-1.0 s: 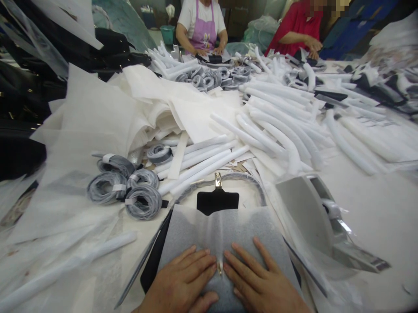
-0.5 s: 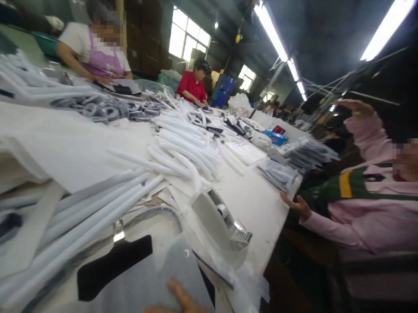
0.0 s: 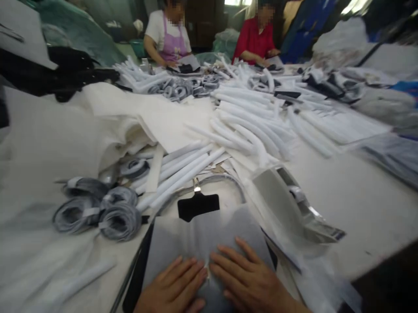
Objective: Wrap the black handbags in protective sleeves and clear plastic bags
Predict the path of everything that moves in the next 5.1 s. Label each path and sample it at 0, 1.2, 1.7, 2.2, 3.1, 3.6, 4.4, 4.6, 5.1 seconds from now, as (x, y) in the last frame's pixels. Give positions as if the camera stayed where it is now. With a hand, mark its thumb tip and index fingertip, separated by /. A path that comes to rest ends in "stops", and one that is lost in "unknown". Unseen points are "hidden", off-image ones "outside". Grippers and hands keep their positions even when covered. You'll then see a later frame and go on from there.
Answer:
black handbag with gold clasp: (202, 256) (202, 256) (202, 256) (202, 256) (199, 230) (202, 238) (201, 234) (202, 239) (201, 248)
translucent white protective sheet: (206, 259) (203, 258) (197, 242) (203, 238) (197, 237) (201, 245) (204, 241) (203, 247) (210, 251)
right hand: (222, 285)/(211, 267) (214, 285)/(203, 278) (216, 274)/(208, 257) (224, 240)/(219, 223) unknown

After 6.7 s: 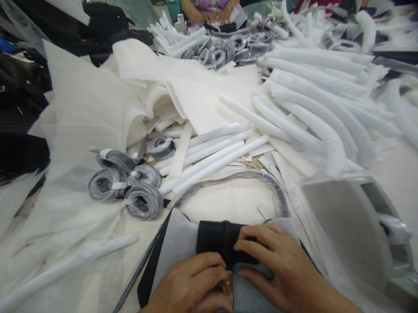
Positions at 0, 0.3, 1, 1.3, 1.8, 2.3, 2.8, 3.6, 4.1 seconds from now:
left hand: (235, 309)/(229, 281) outside/(230, 274) outside/(227, 269) (236, 308)/(229, 266) (231, 312)/(228, 276) (236, 311)/(226, 273) outside/(229, 262) (230, 312)/(226, 269) (230, 309)/(228, 271)
right hand: (247, 264)/(237, 250) (246, 263)/(236, 249) (244, 263)/(236, 248) (245, 262)/(234, 247) (245, 264)/(236, 258) (234, 293)/(236, 281) (235, 283)/(233, 268) (241, 263)/(236, 270) (249, 272)/(234, 269)

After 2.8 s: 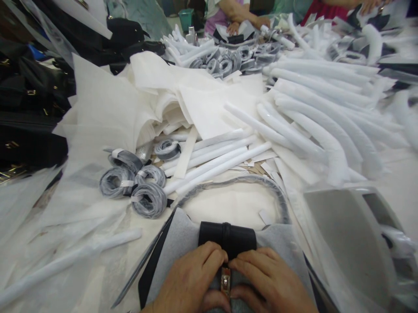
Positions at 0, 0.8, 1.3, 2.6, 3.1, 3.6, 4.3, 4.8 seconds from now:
left hand: outside/(227, 264) outside/(224, 272) (226, 312)/(226, 273) (223, 310)/(227, 272) (228, 311)/(229, 269) (227, 312)/(228, 269) (227, 299)/(229, 273) (229, 301)/(229, 290)
right hand: (232, 284)/(231, 269) (240, 266)/(234, 273) (247, 276)/(232, 272) (250, 278)/(234, 275) (241, 280)/(236, 277) (236, 278)/(231, 283) (226, 296)/(236, 307) (229, 301)/(234, 312)

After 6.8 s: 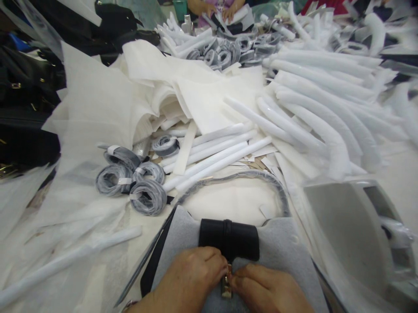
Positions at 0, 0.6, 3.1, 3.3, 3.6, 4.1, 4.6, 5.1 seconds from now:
black handbag with gold clasp: (228, 260) (228, 259) hidden (227, 262) (227, 260) (226, 260) (225, 249) (224, 268)
translucent white protective sheet: (233, 272) (235, 270) hidden (231, 285) (229, 282) (227, 284) (227, 272) (225, 303)
left hand: (224, 269)/(224, 279) (214, 256)/(223, 262) unknown

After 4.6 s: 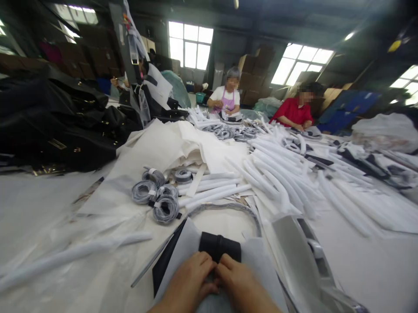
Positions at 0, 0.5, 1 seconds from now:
black handbag with gold clasp: (217, 261) (217, 269) (218, 270)
translucent white protective sheet: (219, 274) (218, 289) (221, 294)
left hand: (215, 291)/(214, 277) (216, 287)/(219, 274) outside/(225, 303)
right hand: (223, 279)/(216, 279) (237, 301)/(230, 272) (238, 301)/(230, 274)

